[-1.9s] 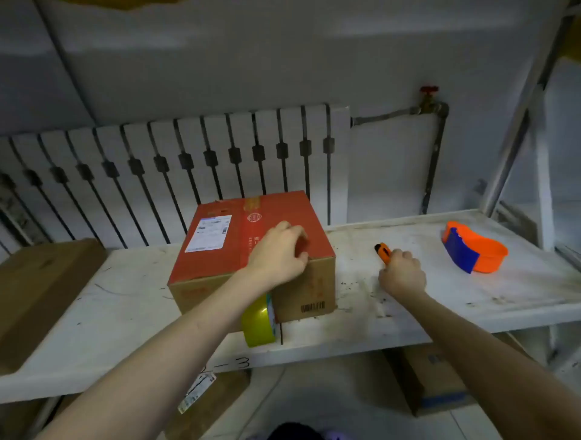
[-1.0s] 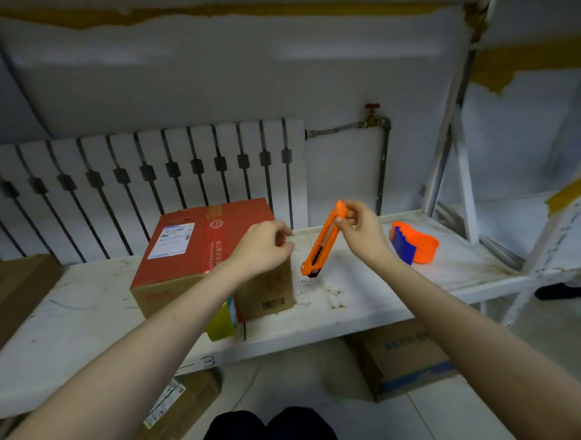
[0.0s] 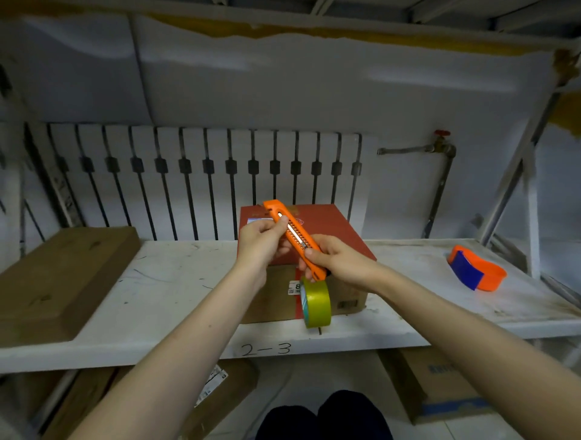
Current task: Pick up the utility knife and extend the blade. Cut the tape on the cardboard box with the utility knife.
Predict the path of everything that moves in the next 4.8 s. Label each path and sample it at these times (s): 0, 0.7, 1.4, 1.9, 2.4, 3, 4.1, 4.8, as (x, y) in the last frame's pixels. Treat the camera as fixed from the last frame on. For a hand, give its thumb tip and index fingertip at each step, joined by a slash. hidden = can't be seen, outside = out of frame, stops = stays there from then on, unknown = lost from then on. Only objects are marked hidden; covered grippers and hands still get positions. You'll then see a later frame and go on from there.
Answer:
orange utility knife: (297, 239) (333, 257) (350, 265) (345, 267) (326, 246) (311, 254) (348, 275) (353, 247)
yellowish tape roll: (316, 303) (316, 303) (316, 303) (316, 303) (317, 301) (316, 306) (316, 333) (293, 344)
left hand: (284, 216)/(288, 227) (325, 232)/(331, 242) (344, 241)/(345, 250) (342, 242)/(343, 251) (317, 271)/(296, 276) (321, 274)/(297, 279) (319, 290)/(315, 298) (310, 311)/(301, 314)
right hand: (301, 250)/(293, 250) (340, 259)/(333, 266) (357, 260)/(352, 279) (347, 258)/(342, 272) (333, 254)/(339, 258) (317, 257)/(322, 262) (362, 276)/(363, 270) (363, 251)/(367, 249)

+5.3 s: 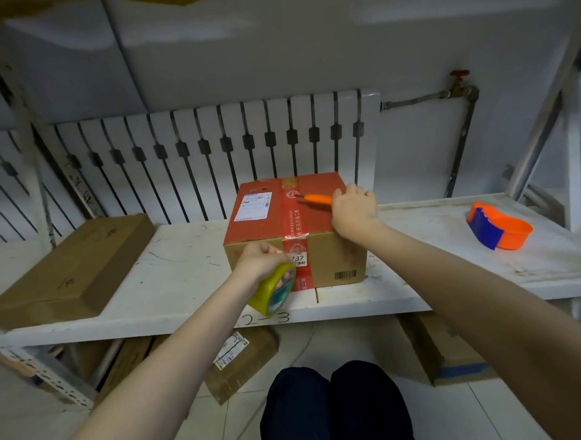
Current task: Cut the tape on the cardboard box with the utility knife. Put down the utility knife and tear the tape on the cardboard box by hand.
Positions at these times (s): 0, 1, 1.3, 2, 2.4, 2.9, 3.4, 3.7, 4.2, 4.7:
orange utility knife: (329, 201) (339, 209) stops
yellowish tape roll: (273, 289) (243, 208) (243, 207) (242, 213) stops
left hand: (293, 255)/(284, 257) (265, 218)/(266, 208) (267, 218)/(266, 182) (286, 236)/(290, 224) (289, 239)/(292, 223) (289, 247)/(289, 228) (278, 248)/(289, 223) stops
right hand: (338, 206)/(342, 193) (318, 218)/(312, 212) (321, 225)/(311, 220) (300, 234)/(306, 230) (295, 240)/(309, 232) (307, 249)/(311, 233) (303, 257)/(314, 247) (300, 260)/(305, 249) (301, 248)/(306, 248) (301, 248)/(297, 251)

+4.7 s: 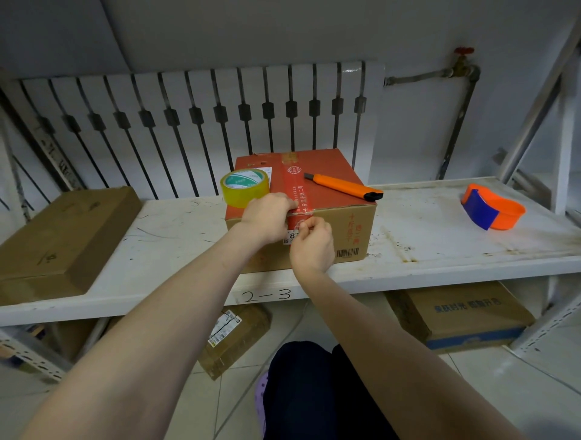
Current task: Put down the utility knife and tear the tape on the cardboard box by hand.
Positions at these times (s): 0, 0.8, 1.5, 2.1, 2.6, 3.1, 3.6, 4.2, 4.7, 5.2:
left hand: (286, 223)/(296, 198) (284, 222)/(296, 197) (293, 210)/(296, 201) (302, 218)/(296, 202) (297, 223)/(296, 202) (279, 223)/(286, 205) (299, 222)/(289, 203) (296, 225)/(288, 205) (300, 215)/(288, 205) (292, 214)/(288, 204)
right hand: (308, 224)/(303, 227) (306, 230)/(309, 231) (306, 231)/(323, 229) (318, 240)/(332, 235) (303, 224)/(308, 202) (290, 223)/(307, 204) (303, 227)/(306, 205) (304, 215)/(303, 202) (303, 219)/(299, 199) (298, 210)/(301, 203)

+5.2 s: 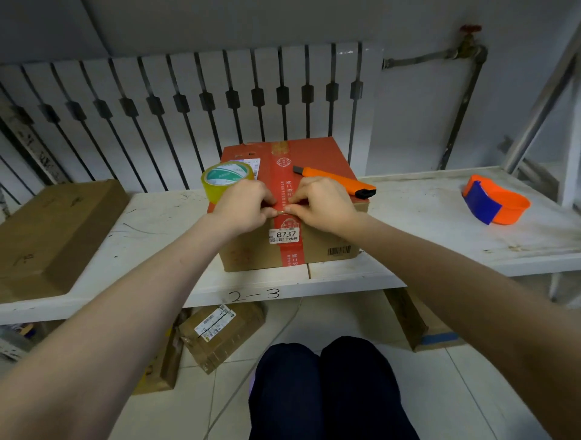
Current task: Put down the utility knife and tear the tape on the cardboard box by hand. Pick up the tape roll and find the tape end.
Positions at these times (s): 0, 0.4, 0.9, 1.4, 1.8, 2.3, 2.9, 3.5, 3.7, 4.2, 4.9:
yellowish tape roll: (227, 181) (227, 181) (227, 181) (232, 176) (239, 177) (295, 169) (299, 176) (301, 188) (296, 185) stops
left hand: (278, 210)/(274, 200) (282, 208)/(275, 202) (277, 214)/(273, 203) (253, 177)/(246, 161) (252, 187)/(243, 173) (300, 186)/(297, 174) (315, 195)/(312, 186) (314, 204)/(312, 197) (313, 203)/(308, 203) (312, 213)/(305, 208) (310, 209)/(304, 204)
right hand: (283, 206)/(287, 199) (293, 210)/(289, 199) (282, 228)/(295, 205) (280, 235)/(296, 199) (281, 228)/(290, 199) (323, 159)/(320, 135) (318, 174)/(314, 153) (310, 176)/(307, 157) (309, 189)/(307, 173) (307, 200)/(308, 180) (305, 197)/(302, 168)

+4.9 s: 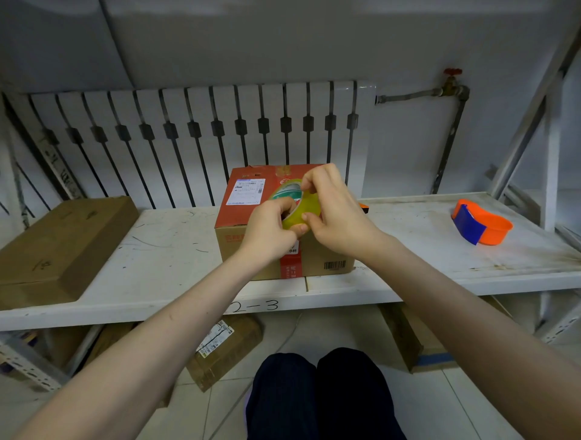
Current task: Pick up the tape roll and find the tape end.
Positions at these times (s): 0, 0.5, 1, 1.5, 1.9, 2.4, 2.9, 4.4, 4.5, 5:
yellowish tape roll: (296, 204) (298, 203) (300, 204) (294, 202) (292, 201) (299, 196) (303, 189) (286, 196) stops
left hand: (308, 224)/(303, 218) (309, 224)/(302, 221) (305, 225)/(299, 224) (304, 222)/(296, 221) (303, 223)/(295, 222) (311, 216)/(307, 207) (317, 208)/(313, 201) (309, 208)/(303, 207) (307, 209)/(301, 205) (308, 214)/(300, 204)
right hand: (304, 212)/(302, 187) (307, 214)/(300, 184) (304, 212)/(301, 185) (296, 208)/(301, 182) (298, 210)/(301, 201) (312, 189)/(306, 189) (318, 191)/(314, 187) (311, 197)/(314, 191) (309, 199)/(312, 194) (316, 192)/(315, 193)

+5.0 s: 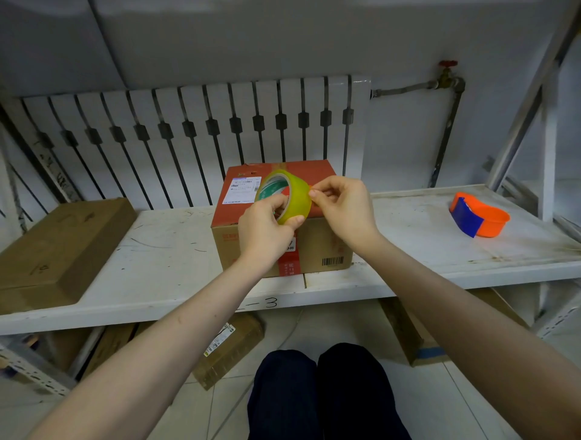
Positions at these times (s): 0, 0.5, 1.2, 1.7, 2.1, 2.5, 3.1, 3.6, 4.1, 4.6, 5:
yellowish tape roll: (283, 196) (283, 207) (291, 210) (281, 197) (278, 196) (281, 195) (285, 195) (282, 196) (283, 193) (285, 201) (288, 208)
left hand: (303, 211)/(295, 201) (298, 205)/(290, 211) (299, 207)/(290, 197) (290, 185)/(282, 188) (285, 182)/(277, 162) (292, 177)/(282, 160) (293, 175)/(280, 152) (290, 178)/(278, 168) (293, 181)/(278, 158) (291, 172)/(284, 159) (290, 174)/(281, 160)
right hand: (311, 189)/(309, 189) (300, 195)/(300, 205) (295, 165)/(298, 168) (279, 161)/(282, 162) (280, 149)/(284, 148) (282, 149)/(290, 147) (285, 156)/(294, 146) (284, 161)/(293, 148) (285, 147)/(292, 132) (289, 162)/(295, 144) (289, 164)/(294, 148)

